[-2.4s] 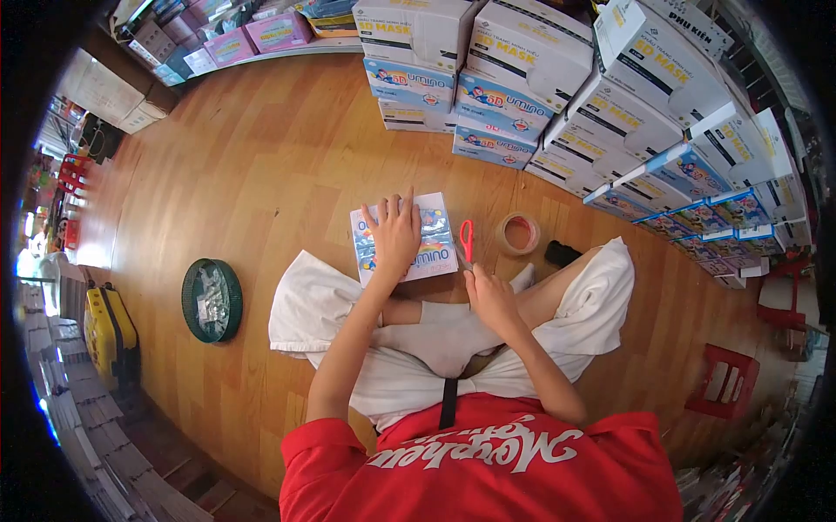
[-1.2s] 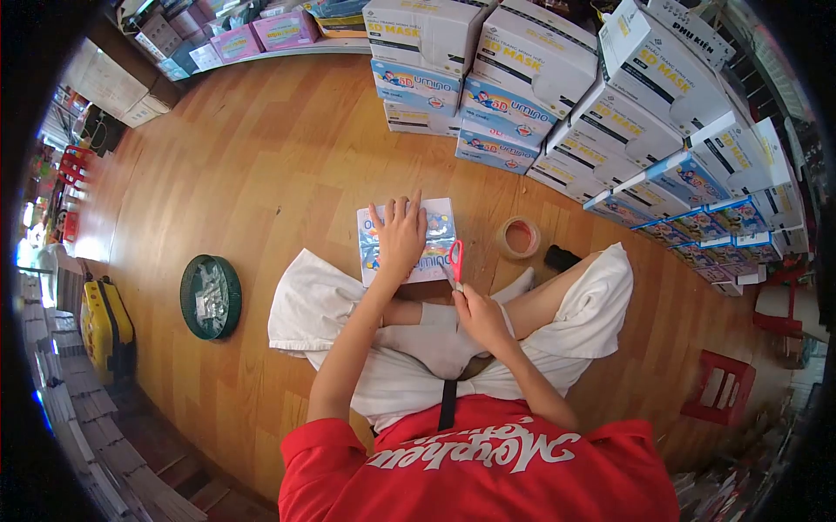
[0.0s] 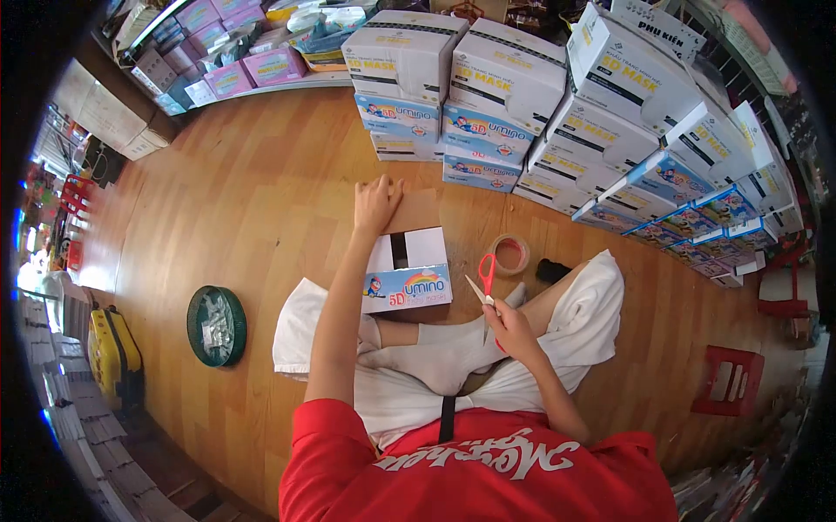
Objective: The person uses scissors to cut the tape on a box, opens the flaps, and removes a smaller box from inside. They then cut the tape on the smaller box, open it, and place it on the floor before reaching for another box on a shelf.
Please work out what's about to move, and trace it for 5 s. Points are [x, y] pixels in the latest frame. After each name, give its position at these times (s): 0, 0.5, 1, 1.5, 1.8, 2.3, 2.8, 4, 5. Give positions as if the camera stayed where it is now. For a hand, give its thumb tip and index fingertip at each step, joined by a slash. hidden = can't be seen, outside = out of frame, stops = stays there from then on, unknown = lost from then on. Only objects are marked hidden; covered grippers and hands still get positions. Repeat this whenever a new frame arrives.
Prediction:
white and blue cardboard mask box: [405, 261] [405, 263] [404, 270] [405, 264] [406, 262] [421, 266] [412, 264] [436, 247] [435, 253]
red-handled scissors: [487, 296] [467, 272] [457, 274] [474, 294] [485, 278] [442, 263] [477, 266] [477, 278] [477, 260]
left hand: [405, 185]/[389, 186] [426, 282]/[418, 263] [428, 289]/[420, 272] [425, 284]/[417, 266] [420, 313]/[420, 287] [407, 313]/[416, 302] [395, 323]/[403, 296] [393, 227]/[377, 223] [392, 237]/[388, 235]
right hand: [485, 308]/[491, 314] [470, 282]/[478, 283] [462, 281]/[472, 288] [478, 303]/[486, 310] [487, 285]/[494, 294] [448, 274]/[457, 282] [474, 276]/[484, 282] [475, 287]/[482, 299] [477, 269]/[477, 280]

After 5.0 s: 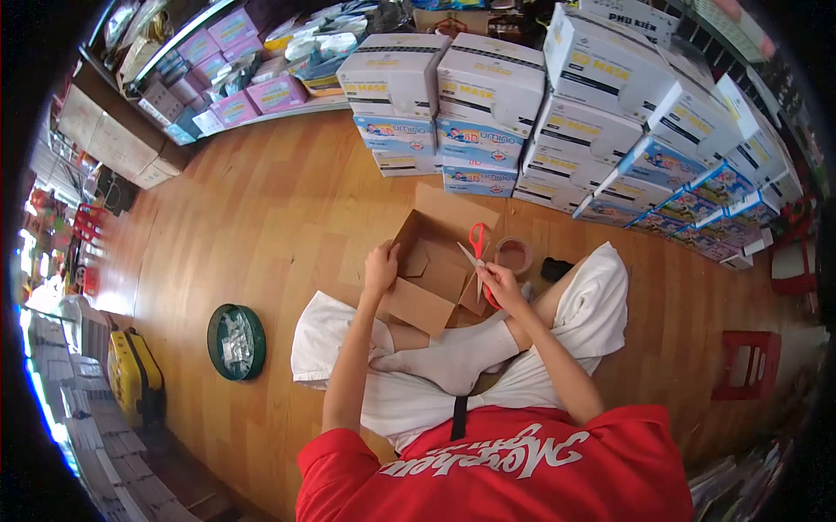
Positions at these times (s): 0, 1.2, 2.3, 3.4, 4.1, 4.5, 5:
red-handled scissors: [479, 262] [481, 260] [490, 275] [479, 248] [476, 225] [473, 228] [465, 225]
left hand: [398, 247]/[395, 245] [331, 273]/[328, 262] [453, 283]/[436, 259] [450, 291]/[447, 279] [450, 286]/[452, 276] [449, 258]/[452, 250] [447, 260]/[445, 252]
right hand: [480, 270]/[481, 281] [481, 270]/[484, 286] [492, 282]/[495, 293] [478, 252]/[482, 267] [476, 230]/[474, 238] [474, 233]/[470, 242] [467, 229]/[464, 239]

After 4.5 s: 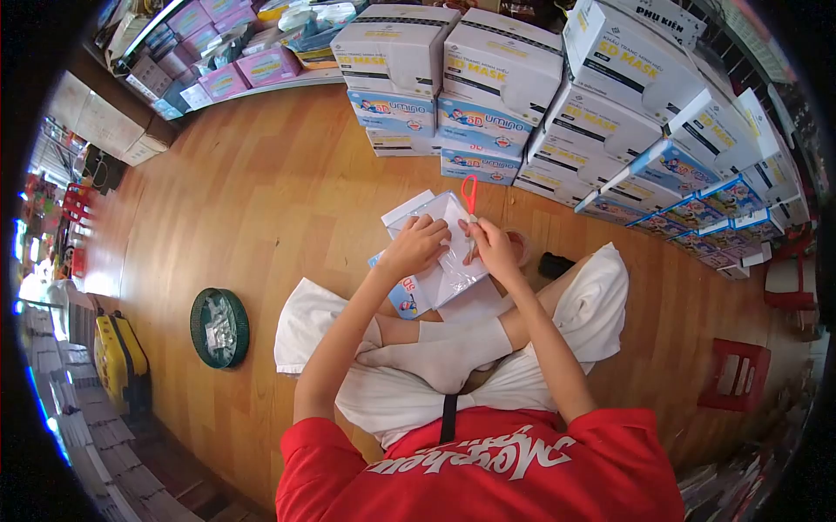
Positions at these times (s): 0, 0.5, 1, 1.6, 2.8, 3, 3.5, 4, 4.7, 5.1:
white and blue cardboard mask box: [438, 253] [435, 254] [432, 253] [408, 244] [396, 238] stops
red-handled scissors: [472, 219] [464, 216] [459, 215] [500, 224] [447, 238] [451, 252] [445, 233] [450, 248] [438, 183] [427, 176]
left hand: [445, 251]/[448, 242] [442, 252]/[440, 244] [438, 251]/[435, 246] [422, 241]/[409, 236] [409, 224]/[395, 227] [409, 224]/[396, 226] [409, 224]/[395, 227] [407, 223]/[394, 228] [435, 233]/[432, 216] [426, 236]/[422, 228]
right hand: [473, 225]/[468, 234] [466, 220]/[461, 230] [459, 221]/[460, 232] [497, 232]/[494, 239] [456, 257]/[455, 256] [459, 271]/[458, 269] [447, 244]/[453, 248] [457, 265]/[457, 265] [436, 191]/[433, 201] [423, 180]/[421, 192]

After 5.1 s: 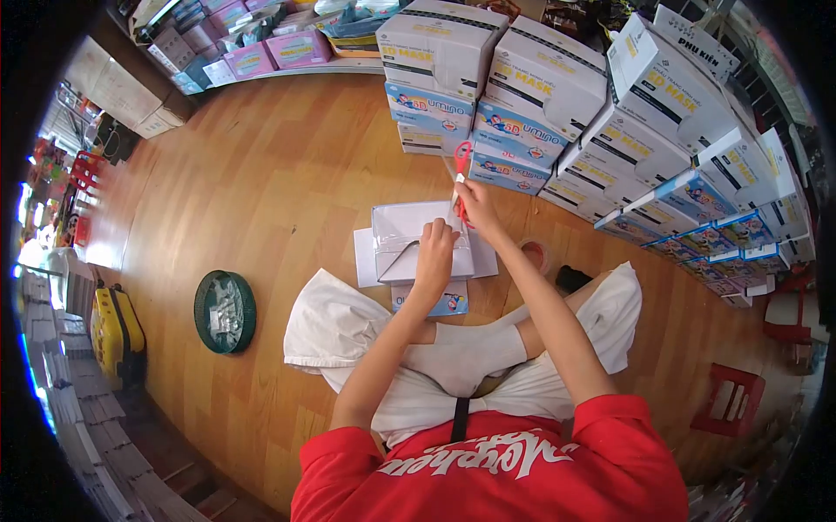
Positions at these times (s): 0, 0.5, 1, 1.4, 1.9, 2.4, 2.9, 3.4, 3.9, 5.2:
red-handled scissors: [460, 179] [459, 181] [451, 184] [449, 185] [455, 183] [435, 167] stops
left hand: [454, 239]/[451, 231] [441, 239]/[443, 231] [437, 239]/[437, 234] [437, 243]/[437, 239] [448, 238]/[444, 223] [450, 240]/[450, 236] [453, 244]/[451, 241] [451, 253]/[453, 247] [456, 249]/[455, 227] [449, 264]/[454, 260]
right hand: [456, 183]/[452, 194] [455, 182]/[452, 197] [448, 187]/[447, 203] [447, 187]/[448, 203] [453, 183]/[450, 197] [430, 175]/[429, 186] [429, 176]/[430, 188] stops

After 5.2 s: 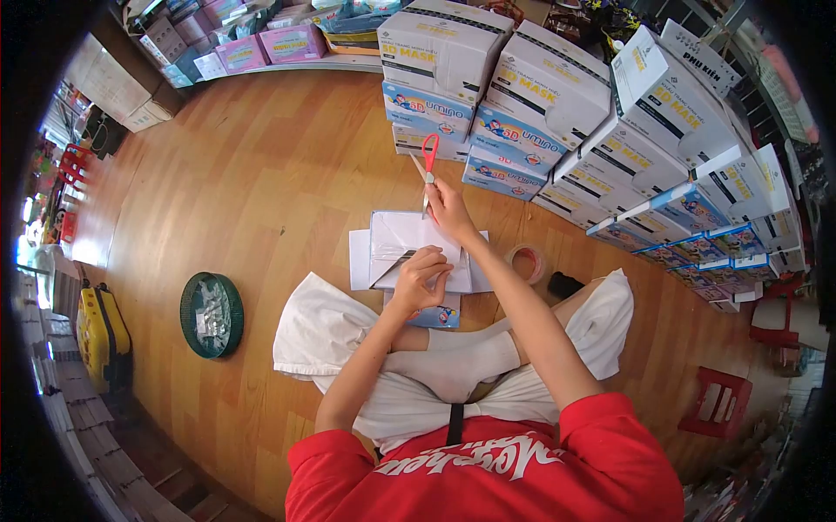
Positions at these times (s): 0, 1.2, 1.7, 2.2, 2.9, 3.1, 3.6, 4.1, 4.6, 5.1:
white and blue cardboard mask box: [419, 253] [423, 254] [421, 258] [418, 258] [418, 258] [418, 259] [433, 263] stops
red-handled scissors: [428, 177] [434, 176] [430, 179] [426, 181] [383, 195] [356, 181] [379, 182] [381, 183] [380, 182] [389, 178]
strip of clear tape: [409, 256] [386, 263] [353, 278] [339, 273] [368, 244] [366, 258] [361, 261] [393, 275] [368, 275] [336, 251]
left hand: [444, 272]/[450, 267] [373, 279]/[375, 287] [324, 292]/[330, 297] [303, 279]/[306, 288] [370, 259]/[338, 249] [367, 271]/[342, 264] [275, 282]/[266, 275] [384, 263]/[384, 250] [360, 255]/[368, 253] [353, 238]/[364, 240]
right hand: [426, 186]/[429, 198] [431, 186]/[434, 195] [429, 190]/[431, 199] [423, 191]/[427, 199] [384, 202]/[380, 216] [356, 189]/[359, 198] [378, 191]/[385, 199] [378, 191]/[384, 197] [379, 192]/[384, 198] [388, 186]/[387, 196]

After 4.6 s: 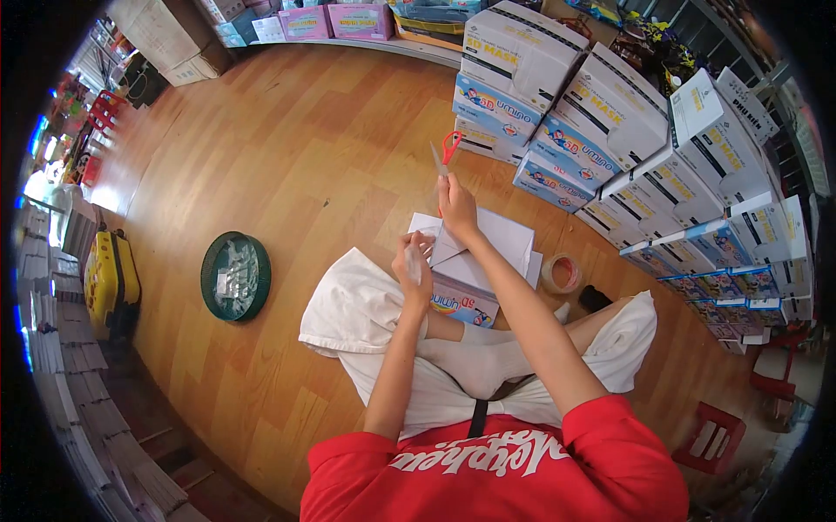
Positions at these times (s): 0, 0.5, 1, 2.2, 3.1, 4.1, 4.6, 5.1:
red-handled scissors: [443, 170] [457, 166] [455, 239] [430, 237] [570, 280] [555, 284] [556, 282] [563, 278]
strip of clear tape: [417, 258] [386, 230] [399, 242] [388, 235] [340, 186] [230, 269] hidden hidden
left hand: [416, 236]/[422, 237] [408, 219]/[418, 223] [416, 227]/[420, 226] [393, 224]/[408, 227] [327, 212]/[315, 211] [228, 278]/[215, 267] [254, 288]/[253, 299] [269, 244]/[247, 239]
right hand: [440, 178]/[443, 186] [456, 173]/[451, 183] [455, 242]/[459, 258] [432, 244]/[438, 259] [570, 283]/[563, 295] [555, 288]/[553, 301] [555, 289]/[552, 301] [561, 286]/[557, 295]

